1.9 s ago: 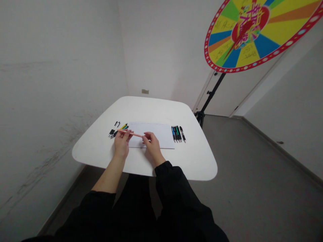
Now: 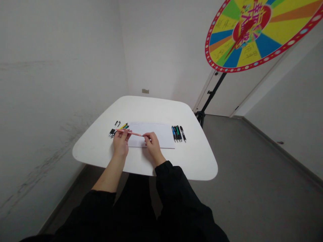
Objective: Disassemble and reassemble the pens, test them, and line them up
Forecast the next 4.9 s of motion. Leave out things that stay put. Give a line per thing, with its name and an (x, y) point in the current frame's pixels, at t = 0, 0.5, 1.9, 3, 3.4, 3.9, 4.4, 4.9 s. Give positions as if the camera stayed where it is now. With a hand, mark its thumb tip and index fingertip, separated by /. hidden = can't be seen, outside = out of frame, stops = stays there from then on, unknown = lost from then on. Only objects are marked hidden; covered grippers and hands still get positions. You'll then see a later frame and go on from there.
small pink pen tip cone: (143, 136) (143, 135) (137, 132) (137, 132) (139, 132) (142, 131) (144, 130) (145, 130)
left hand: (127, 129)/(125, 130) (126, 129)/(124, 130) (117, 130)/(117, 132) stops
right hand: (145, 137)/(142, 137) (146, 137)/(141, 134) (136, 135)/(136, 136) (137, 135)/(137, 134) (139, 133)/(138, 131) (147, 129)/(144, 126) stops

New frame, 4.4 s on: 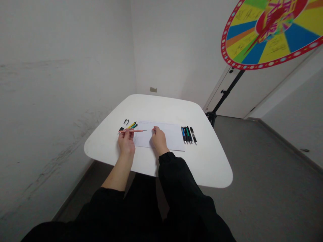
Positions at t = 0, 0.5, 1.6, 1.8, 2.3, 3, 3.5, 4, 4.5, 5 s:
pink pen barrel: (132, 131) (132, 131) (130, 131) (130, 131) (130, 131) (131, 131) (132, 130) (129, 133) (126, 133) (122, 134)
small pink pen tip cone: (153, 130) (153, 130) (143, 134) (143, 135) (143, 137) stops
left hand: (127, 128)/(127, 130) (128, 128)/(127, 130) (126, 129)/(126, 131) (126, 128)/(126, 131) (127, 128)/(126, 131) (127, 129)/(126, 131) (133, 128)/(130, 128) (138, 129)/(134, 126) (134, 128)/(128, 125) (129, 128)/(123, 127)
right hand: (155, 132)/(153, 127) (155, 131)/(153, 126) (143, 136)/(141, 132) (143, 136)/(141, 132) (143, 138)/(142, 133) (143, 137)/(143, 131) (146, 131)/(146, 131) (147, 131)/(146, 131) (150, 130)/(148, 129) (149, 136)/(148, 136)

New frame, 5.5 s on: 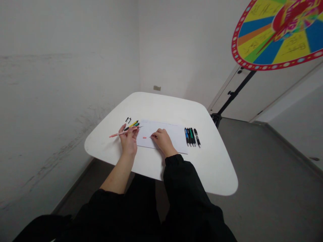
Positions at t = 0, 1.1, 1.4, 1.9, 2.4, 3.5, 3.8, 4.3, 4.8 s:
pink pen barrel: (124, 132) (128, 132) (131, 131) (129, 131) (128, 131) (129, 130) (129, 130) (129, 130) (133, 130)
thin pen ink refill: (140, 127) (145, 129) (148, 131) (152, 131) (155, 131) (158, 138) stops
left hand: (131, 127)/(125, 125) (137, 127)/(131, 123) (140, 128)/(136, 125) (137, 128)/(135, 130) (136, 128)/(134, 129) (136, 127)/(134, 129) (135, 127)/(134, 129) (136, 127)/(133, 128) (139, 129)/(137, 129)
right hand: (151, 136)/(150, 137) (151, 131)/(149, 129) (150, 132)/(148, 132) (158, 132)/(156, 133) (161, 131)/(159, 133) (161, 144)/(158, 144) (158, 146)/(157, 147) (156, 147)/(157, 149) (157, 143)/(156, 144)

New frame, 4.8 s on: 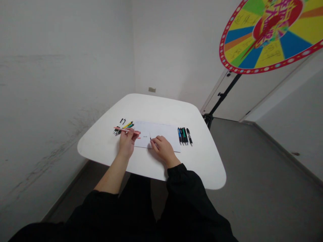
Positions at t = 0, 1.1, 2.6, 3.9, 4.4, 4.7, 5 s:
pink pen barrel: (127, 130) (143, 133) (157, 141) (158, 136) (151, 141) (142, 134) (141, 133)
left hand: (133, 129)/(131, 130) (147, 137)/(144, 127) (120, 131)/(120, 132) (128, 129)/(130, 129) (153, 142)/(155, 139) (145, 135)/(146, 133) (143, 134)/(145, 132)
right hand: (151, 142)/(150, 144) (148, 146)/(144, 143) (158, 150)/(157, 150) (166, 142)/(164, 143) (162, 144)/(160, 143) (160, 145)/(155, 141) (154, 145)/(150, 141)

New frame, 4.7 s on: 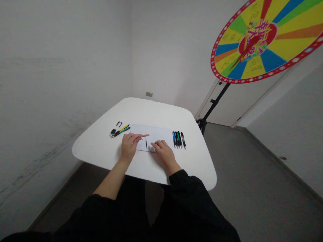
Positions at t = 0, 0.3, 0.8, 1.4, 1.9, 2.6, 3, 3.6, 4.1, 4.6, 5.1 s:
pink pen barrel: (138, 137) (137, 136) (135, 136) (137, 136) (138, 138) (140, 139) (140, 139) (138, 138) (130, 134) stops
small pen spring: (141, 140) (141, 140) (141, 140) (141, 140) (141, 140) (141, 140) (141, 140) (141, 140) (141, 140) (141, 140) (147, 134)
thin pen ink refill: (146, 143) (146, 143) (146, 146) (158, 142) (163, 137) (154, 139) (154, 138) (152, 136) (140, 128) stops
left hand: (140, 138)/(142, 136) (139, 136)/(140, 135) (137, 136)/(139, 134) (139, 136)/(140, 136) (141, 138)/(143, 138) (143, 140)/(145, 139) (144, 140)/(145, 139) (141, 138)/(142, 137) (131, 134)/(132, 132) stops
right hand: (156, 147)/(150, 144) (150, 148)/(146, 144) (148, 148)/(147, 148) (160, 139)/(158, 139) (170, 135)/(169, 136) (160, 139)/(159, 137) (159, 139)/(159, 138) (159, 139)/(157, 137) (145, 140)/(142, 140) (142, 140)/(140, 141) (148, 135)/(147, 134)

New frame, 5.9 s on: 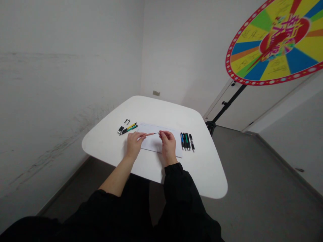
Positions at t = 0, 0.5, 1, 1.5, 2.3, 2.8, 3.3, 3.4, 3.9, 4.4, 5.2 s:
pink pen barrel: (143, 136) (143, 136) (143, 136) (144, 136) (140, 135) (138, 133) (138, 132) (138, 132) (138, 134) (143, 137) (147, 138)
small pink pen tip cone: (142, 140) (142, 140) (142, 140) (142, 140) (142, 140) (141, 140) (144, 140) (145, 140) (148, 139) (159, 137) (160, 138)
small pen spring: (159, 133) (158, 133) (158, 134) (156, 134) (151, 130) hidden hidden hidden hidden hidden hidden
left hand: (145, 136)/(146, 135) (145, 136)/(147, 135) (145, 136)/(147, 136) (145, 136)/(147, 135) (142, 134)/(143, 133) (139, 132)/(140, 131) (139, 133)/(140, 131) (139, 132)/(140, 131) (140, 133)/(141, 132) (145, 137)/(147, 137) (147, 138)/(149, 138)
right hand: (162, 133)/(162, 132) (161, 133)/(161, 133) (160, 133)/(161, 133) (158, 134)/(158, 133) (155, 135)/(154, 133) (142, 143)/(138, 141) (142, 144)/(140, 144) (142, 144)/(141, 145) (149, 140)/(145, 138) (160, 137)/(160, 137) (162, 138)/(162, 137)

